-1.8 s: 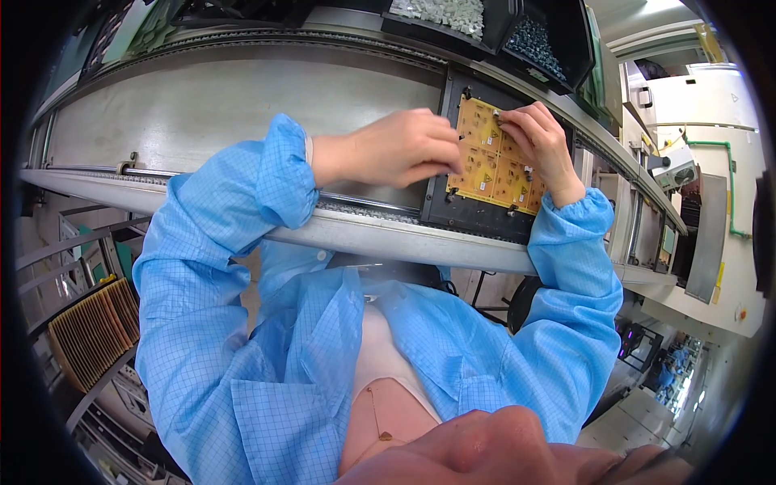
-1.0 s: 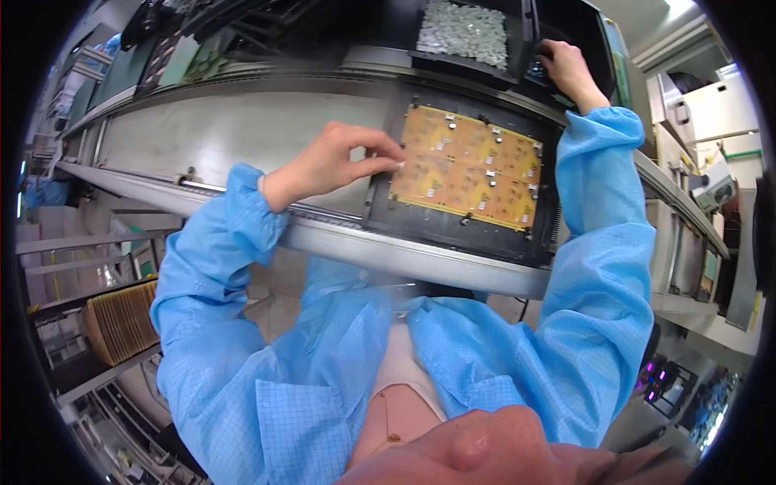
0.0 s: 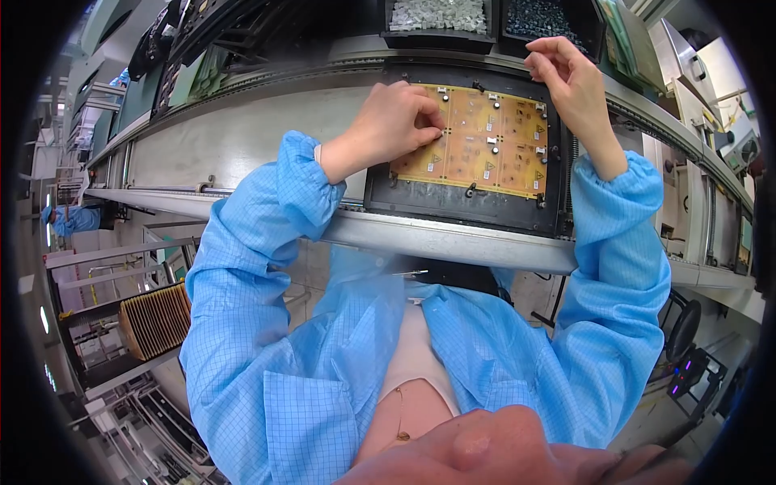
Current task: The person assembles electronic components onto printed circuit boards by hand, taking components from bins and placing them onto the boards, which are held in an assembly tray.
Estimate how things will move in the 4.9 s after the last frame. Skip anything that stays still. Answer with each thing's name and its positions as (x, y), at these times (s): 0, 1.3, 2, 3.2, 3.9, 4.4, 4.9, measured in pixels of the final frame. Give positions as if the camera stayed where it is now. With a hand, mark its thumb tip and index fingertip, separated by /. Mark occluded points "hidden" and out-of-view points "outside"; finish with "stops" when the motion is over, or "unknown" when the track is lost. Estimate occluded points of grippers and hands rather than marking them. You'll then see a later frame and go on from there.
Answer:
green cover plate: hidden hidden hidden hidden (225, 29) (111, 95) (413, 108)
small white connector: (441, 133) hidden (387, 128) (387, 128) (387, 128) (387, 128) hidden
small dark capacitor: (527, 47) (408, 128) (394, 135) (382, 137) (382, 137) (382, 137) hidden
left hand: (436, 133)/(426, 126) (447, 137)/(448, 128) (424, 115)/(425, 112) (321, 152)/(350, 149) (235, 46)/(209, 46) (137, 107)/(107, 102) (369, 141)/(394, 80)
right hand: (537, 54)/(531, 47) (486, 133)/(478, 128) (481, 142)/(476, 133) (568, 113)/(564, 104) (585, 112)/(581, 106) (572, 106)/(568, 98) (546, 102)/(543, 94)

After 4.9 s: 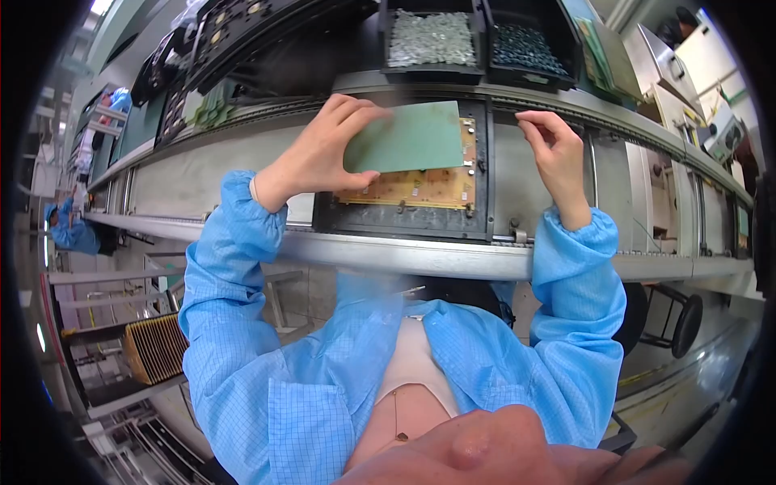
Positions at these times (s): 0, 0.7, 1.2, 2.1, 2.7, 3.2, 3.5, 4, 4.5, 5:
black assembly tray: (405, 167) (405, 167) (405, 167) (405, 167) (405, 167) (390, 168) (421, 171) (628, 199) stops
yellow circuit board panel: (409, 177) (409, 177) (409, 177) (409, 177) (409, 177) (390, 179) (429, 182) (629, 212) stops
green cover plate: (405, 137) (427, 142) (426, 143) (431, 144) (422, 142) (415, 142) (445, 146) (636, 181) stops
black assembly tray: (261, 24) (261, 24) (261, 24) (261, 24) (261, 24) (261, 24) (261, 24) (273, 1) (224, 33) (396, 167)
left hand: (367, 169)/(388, 113) (391, 168)/(415, 119) (388, 171)/(413, 121) (392, 170)/(412, 122) (347, 134)/(345, 112) (374, 166)/(356, 145) (337, 123)/(321, 109) (217, 32)/(216, 49) (162, 83)/(166, 75) (319, 175)/(320, 163)
right hand: (525, 123)/(522, 115) (514, 129)/(509, 122) (494, 164)/(492, 151) (492, 170)/(496, 161) (486, 163)/(487, 146) (345, 250)/(337, 228) (378, 250)/(372, 227) (522, 241)/(524, 228) (526, 174)/(526, 157) (518, 174)/(509, 173)

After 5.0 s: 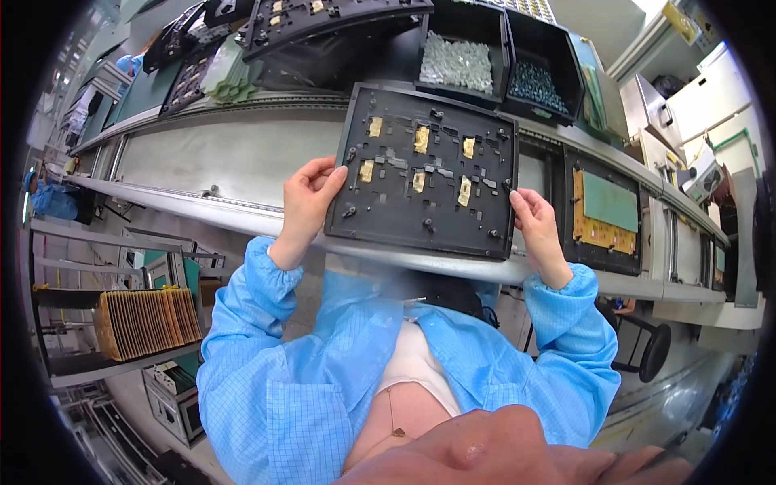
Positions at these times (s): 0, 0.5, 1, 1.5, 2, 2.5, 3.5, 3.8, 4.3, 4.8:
black assembly tray: (423, 170) (438, 178) (456, 174) stops
yellow circuit board panel: hidden hidden hidden (111, 318) (119, 309) (391, 203) (461, 156) (459, 158) (461, 171) (466, 173)
left hand: (340, 169)/(339, 159) (363, 173)/(360, 168) (290, 138)/(283, 131) (127, 296)/(113, 316) (161, 307)/(154, 300) (361, 292)/(367, 288) (430, 113)/(437, 111) (425, 117)/(432, 115) (426, 131)/(432, 122) (402, 162)/(410, 150)
right hand: (514, 193)/(506, 193) (512, 197)/(509, 197) (544, 191)/(541, 193) (549, 143)/(547, 128) (530, 163)/(523, 151) (512, 148)/(472, 142) (548, 198)/(549, 186) (533, 208)/(529, 199) (522, 218)/(522, 205) (512, 225)/(514, 213)

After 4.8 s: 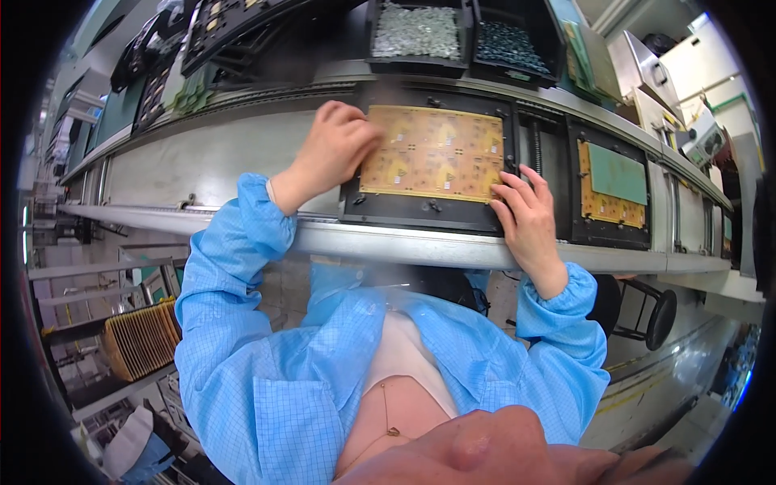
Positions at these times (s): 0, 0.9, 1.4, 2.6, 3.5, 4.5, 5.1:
left hand: (372, 144)/(379, 131) (356, 191)/(361, 188) (454, 215)/(436, 194) (395, 105)/(386, 94) (400, 100)/(407, 97) (414, 126)/(393, 124) (407, 43)/(409, 41)
right hand: (499, 202)/(500, 189) (525, 209)/(516, 200) (529, 138)/(531, 126) (456, 102)/(457, 96) (460, 110)/(462, 108) (531, 141)/(539, 128) (517, 55)/(516, 53)

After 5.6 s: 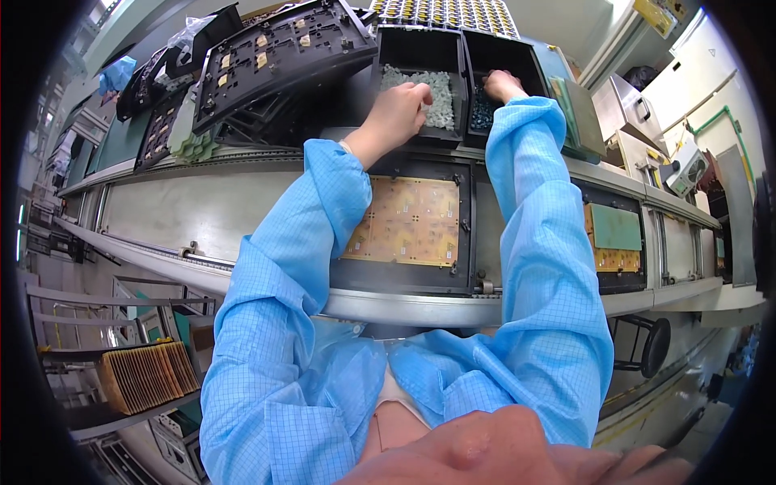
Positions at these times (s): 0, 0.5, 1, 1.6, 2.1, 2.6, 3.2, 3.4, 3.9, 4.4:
small white connector: hidden (436, 119) (448, 170) (468, 185) stops
small dark capacitor: hidden hidden (491, 131) (495, 184) (491, 189) (488, 191) (503, 185) (502, 187) (501, 183) (484, 186)
small white connector: hidden hidden hidden hidden hidden hidden hidden hidden (434, 115) (432, 162)
left hand: (422, 112)/(423, 105) (428, 121)/(435, 113) (441, 162)/(444, 159) (454, 182)/(454, 176) (453, 184)/(453, 179) (456, 185)/(456, 178) (444, 130)/(442, 128) (436, 115)/(431, 108) (429, 117)/(429, 109) (427, 166)/(431, 161)
right hand: (485, 84)/(490, 79) (488, 103)/(483, 98) (496, 131)/(494, 127) (498, 186)/(493, 182) (493, 191)/(488, 186) (491, 192)/(486, 187) (507, 188)/(498, 184) (503, 191)/(495, 181) (508, 182)/(497, 173) (494, 191)/(492, 184)

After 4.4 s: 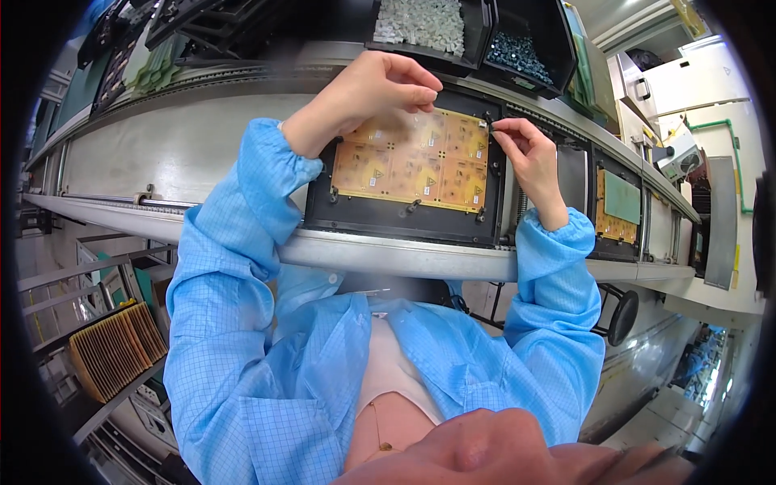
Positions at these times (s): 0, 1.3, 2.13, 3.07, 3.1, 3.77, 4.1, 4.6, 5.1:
small dark capacitor: (491, 127) (492, 131) (496, 131) (474, 129) stops
small white connector: (438, 91) hidden hidden hidden hidden (429, 107) (465, 151) (474, 161) hidden
left hand: (433, 95)/(435, 90) (419, 92)/(424, 87) (415, 75)/(419, 71) (408, 84)/(415, 77) (407, 85)/(414, 77) (413, 107)/(422, 104) (458, 152)/(466, 146) (468, 161)/(472, 158) (465, 164)/(472, 159)
right hand: (499, 134)/(497, 126) (507, 134)/(506, 114) (514, 137)/(507, 126) (491, 122)/(501, 123) (495, 120)/(502, 123) (503, 34)/(505, 34) (510, 34)/(502, 31) (525, 60)/(525, 56) (516, 100)/(517, 92)

